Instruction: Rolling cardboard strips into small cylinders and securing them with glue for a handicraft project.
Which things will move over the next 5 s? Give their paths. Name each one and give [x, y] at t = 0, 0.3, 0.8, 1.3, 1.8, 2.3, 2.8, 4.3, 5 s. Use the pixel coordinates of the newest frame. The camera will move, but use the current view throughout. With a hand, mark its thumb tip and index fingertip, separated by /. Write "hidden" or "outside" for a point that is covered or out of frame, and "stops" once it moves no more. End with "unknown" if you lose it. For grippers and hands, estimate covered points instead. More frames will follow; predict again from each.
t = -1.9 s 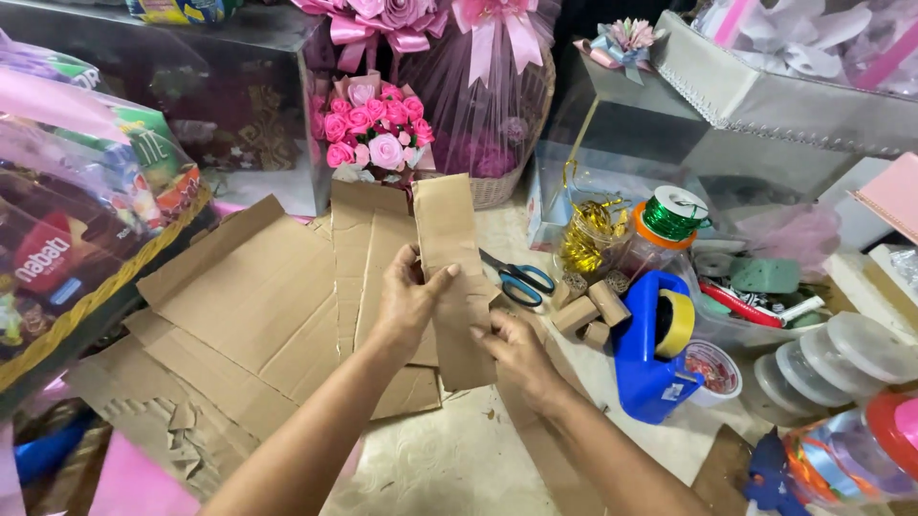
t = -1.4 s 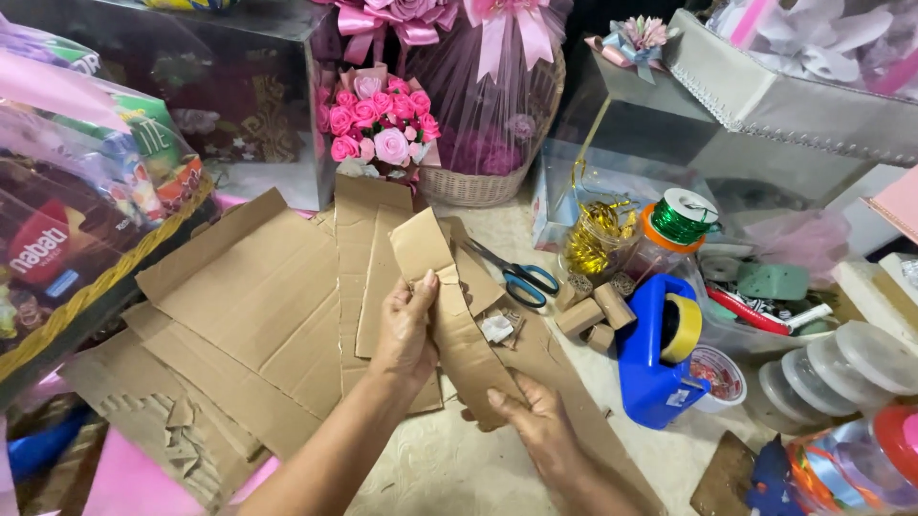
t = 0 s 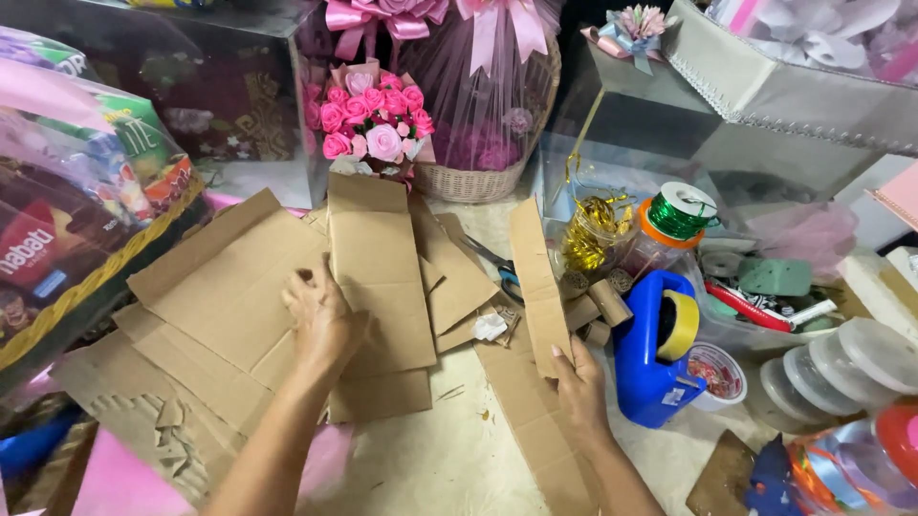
ribbed cardboard strip: [541, 290] [528, 305] [462, 471] stops
printed cardboard strip: hidden hidden hidden hidden hidden hidden hidden [511, 336] [502, 352]
narrow creased cardboard strip: hidden hidden hidden hidden hidden hidden hidden [540, 305] [532, 325]
wide folded cardboard panel: [380, 280] [391, 281] [371, 228] [404, 255] [398, 242] [392, 226] [396, 233] [391, 264] [391, 264]
small cardboard piece: [456, 280] [456, 280] [456, 280] [472, 276] [470, 244] [466, 222] [469, 233] [455, 287] [455, 287]
left hand: [366, 317]/[322, 253] [388, 309]/[333, 242] [350, 248]/[335, 201] [462, 346]/[464, 294] [461, 298]/[464, 261] [453, 271]/[459, 236] [457, 287]/[459, 250] [481, 401]/[470, 403] [444, 369]/[452, 368]
right hand: [555, 348]/[548, 333] [564, 377]/[564, 349] [512, 443]/[504, 390] [503, 317]/[492, 312] [510, 315]/[504, 298] [468, 319]/[474, 291] [484, 302]/[479, 291] [573, 363]/[561, 353] [558, 372]/[543, 368]

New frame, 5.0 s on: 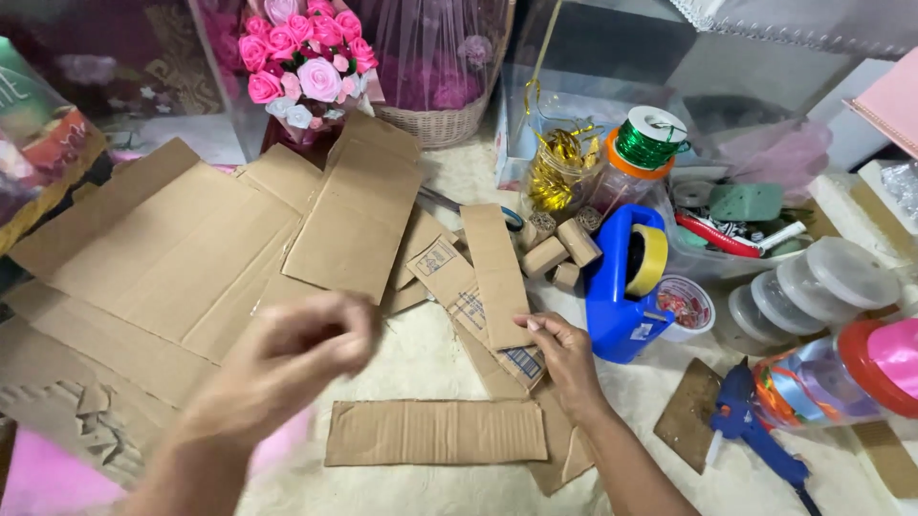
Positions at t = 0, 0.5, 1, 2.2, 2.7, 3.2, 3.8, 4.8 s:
ribbed cardboard strip: [436, 433] [436, 433] [436, 433] [436, 433] [436, 433] [436, 433] [421, 464] [427, 387]
printed cardboard strip: [470, 308] [406, 319] [406, 319] [406, 319] [400, 294] [465, 385] [526, 334] [542, 270]
narrow creased cardboard strip: [498, 278] [451, 292] [441, 298] [442, 306] [427, 301] [437, 309] [520, 230] [621, 215]
right hand: [527, 325]/[512, 322] [482, 364]/[474, 347] [585, 371]/[579, 351] [640, 409]/[654, 414] [437, 321]/[458, 299] [449, 318]/[457, 309] [541, 257]/[551, 241] [602, 265]/[627, 253]

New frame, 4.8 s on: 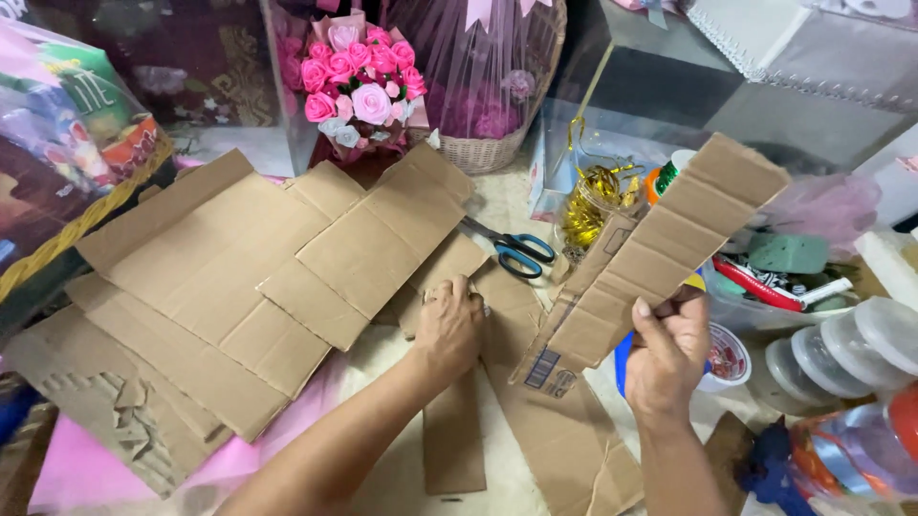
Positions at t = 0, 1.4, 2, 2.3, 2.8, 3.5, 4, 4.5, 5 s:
ribbed cardboard strip: [453, 409] [423, 362] [423, 362] [423, 362] [423, 362] [444, 344] [425, 391] [413, 416] [380, 331]
printed cardboard strip: [577, 301] [430, 344] [415, 397] [418, 398] [434, 396] [462, 362] [441, 409] [449, 434] [431, 349]
narrow creased cardboard strip: [663, 252] [507, 426] [521, 354] [507, 374] [505, 354] [504, 366] stops
left hand: [472, 326]/[470, 308] [395, 307]/[408, 321] [402, 351]/[403, 358] [415, 363]/[410, 358] [438, 364]/[427, 349] [433, 404]/[443, 378] [431, 416]/[442, 396] [463, 413]/[482, 426] [442, 330]/[464, 359]
right hand: [639, 301]/[666, 291] [572, 394]/[559, 386] [542, 358]/[546, 330] [525, 375]/[530, 333] [489, 387]/[491, 363] [487, 386]/[506, 324] [489, 372]/[496, 323] [522, 355]/[513, 341] [534, 348]/[525, 333]

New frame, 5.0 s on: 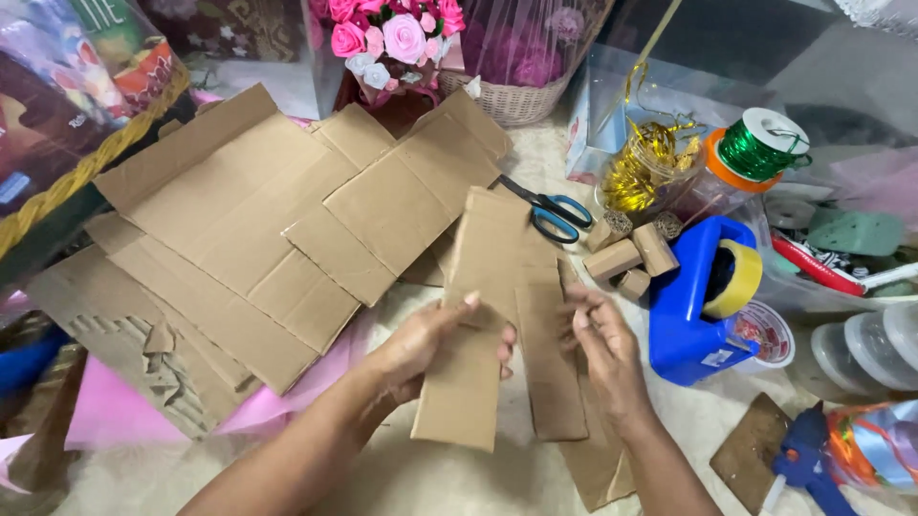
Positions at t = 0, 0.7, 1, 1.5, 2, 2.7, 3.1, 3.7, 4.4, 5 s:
ribbed cardboard strip: [472, 318] [466, 283] [467, 279] [425, 286] [410, 297] [607, 379] [609, 357] [584, 366] [560, 359] [572, 369]
printed cardboard strip: [472, 318] [450, 291] [439, 290] [427, 296] [426, 298] [535, 376] [547, 362] [548, 372] [532, 365] [527, 379]
left hand: [484, 299]/[503, 330] [470, 306]/[492, 277] [454, 292]/[470, 269] [428, 266]/[448, 247] [424, 269]/[445, 247] outside/[588, 512] [556, 499]/[603, 476] [551, 409]/[568, 403] [545, 375]/[560, 379] [531, 337]/[540, 331]
right hand: [575, 322]/[566, 305] [497, 384]/[510, 405] [482, 402]/[483, 416] [490, 389]/[487, 409] [499, 379]/[483, 365] [618, 330]/[557, 377] [558, 359]/[550, 348] [581, 331]/[574, 307] [565, 314]/[551, 303] [546, 345]/[524, 317]

